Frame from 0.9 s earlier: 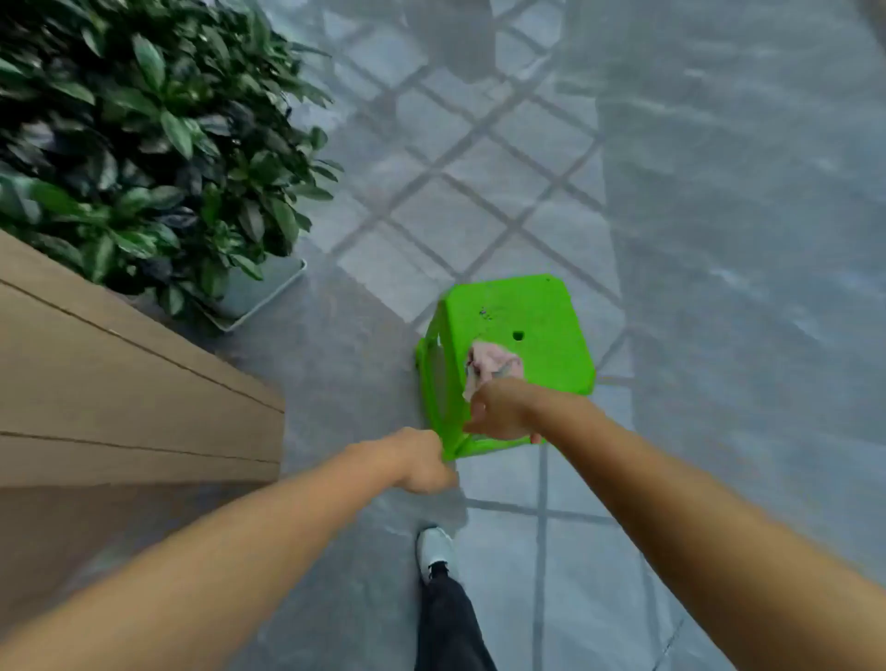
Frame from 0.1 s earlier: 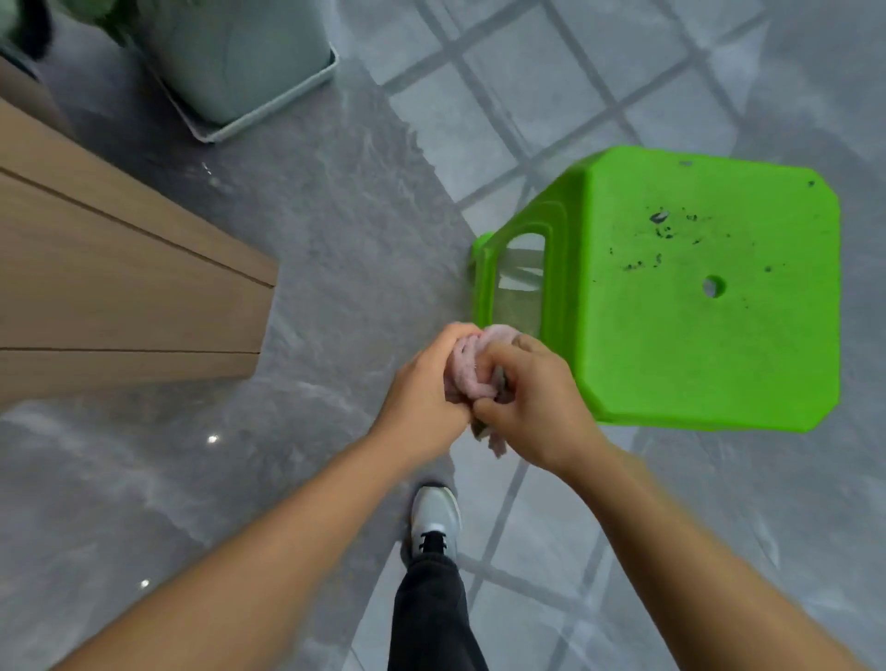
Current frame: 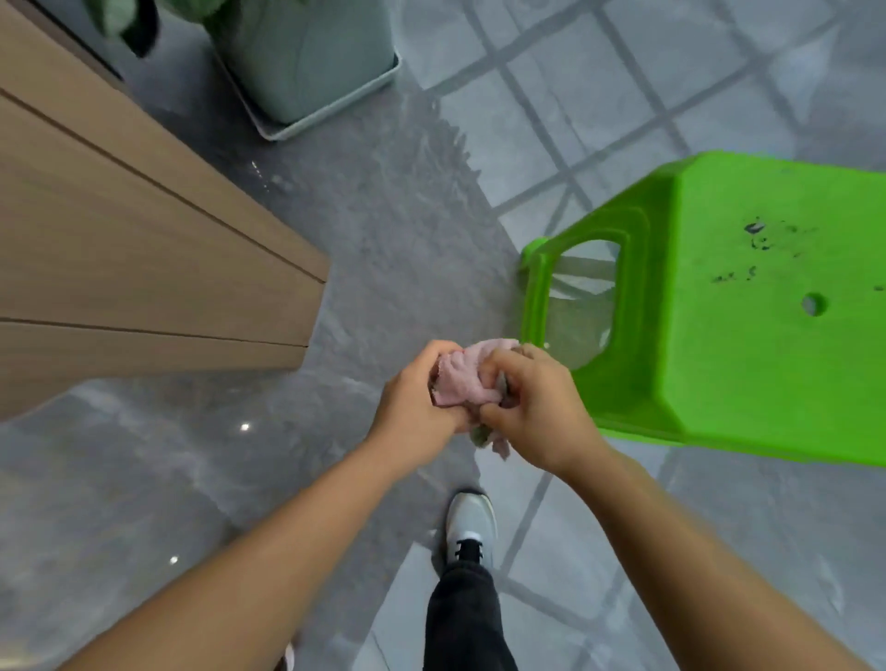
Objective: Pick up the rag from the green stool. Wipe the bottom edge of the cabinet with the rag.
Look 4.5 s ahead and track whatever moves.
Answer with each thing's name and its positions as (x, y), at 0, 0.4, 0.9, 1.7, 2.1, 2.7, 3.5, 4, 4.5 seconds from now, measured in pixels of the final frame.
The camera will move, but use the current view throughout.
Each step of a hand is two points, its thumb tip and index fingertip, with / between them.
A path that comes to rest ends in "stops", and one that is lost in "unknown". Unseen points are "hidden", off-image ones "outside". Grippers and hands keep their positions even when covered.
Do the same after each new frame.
pink rag: (469, 379) (326, 360) (321, 337) (321, 348) (342, 280) (343, 290) (326, 292) (341, 263) (300, 371)
left hand: (486, 418)/(469, 363) (347, 371)/(328, 356) (335, 391)/(287, 394) (338, 389)/(275, 395) (338, 391)/(279, 394) (334, 390)/(275, 395) (334, 391)/(276, 395) (334, 390)/(274, 396) (341, 408)/(282, 396)
right hand: (489, 414)/(487, 393) (344, 363)/(339, 352) (329, 353)/(321, 320) (303, 373)/(293, 360) (338, 308)/(342, 270) (355, 299)/(334, 277) (312, 339)/(317, 293) (339, 304)/(339, 266) (308, 407)/(295, 380)

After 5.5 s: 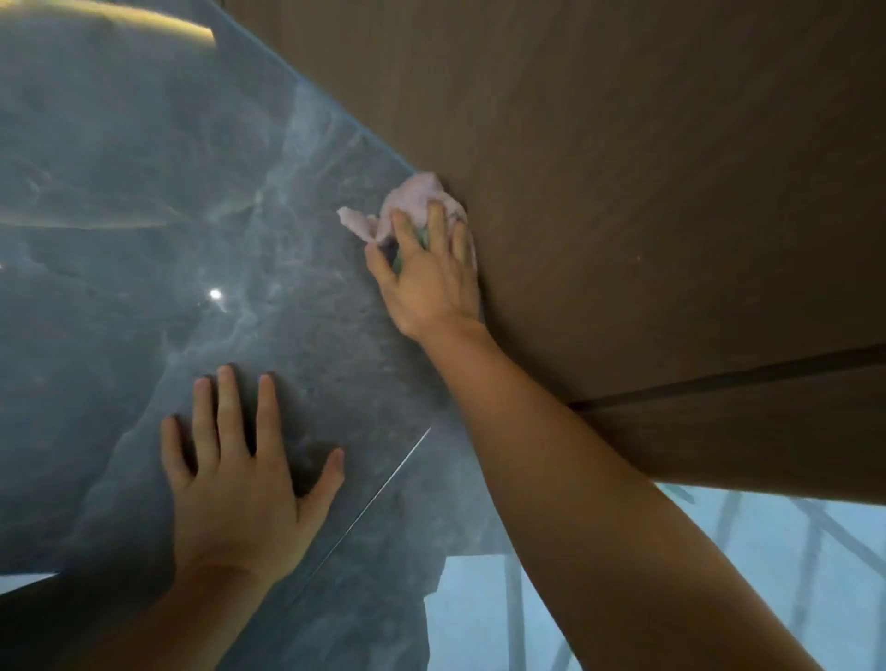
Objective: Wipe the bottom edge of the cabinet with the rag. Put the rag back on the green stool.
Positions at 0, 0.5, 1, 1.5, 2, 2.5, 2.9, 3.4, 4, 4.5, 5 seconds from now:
pink rag: (413, 212) (425, 282) (443, 444) (392, 324) (674, 466) (470, 523) (727, 462) (509, 547) (551, 604) hidden hidden
left hand: (328, 453)/(254, 390) (327, 449)/(256, 384) (324, 447)/(252, 381) (322, 448)/(253, 382) (397, 503)/(323, 441) (403, 508)/(331, 445) (408, 505)/(335, 442) (407, 501)/(339, 441) (559, 576)/(558, 559) unknown
right hand: (378, 249)/(400, 214) (368, 328)/(409, 270) (399, 530)/(419, 451) (346, 371)/(366, 324) (652, 504)/(667, 458) (443, 614)/(441, 545) (702, 484)/(716, 450) (455, 642)/(466, 549) (575, 627)/(573, 584) unknown

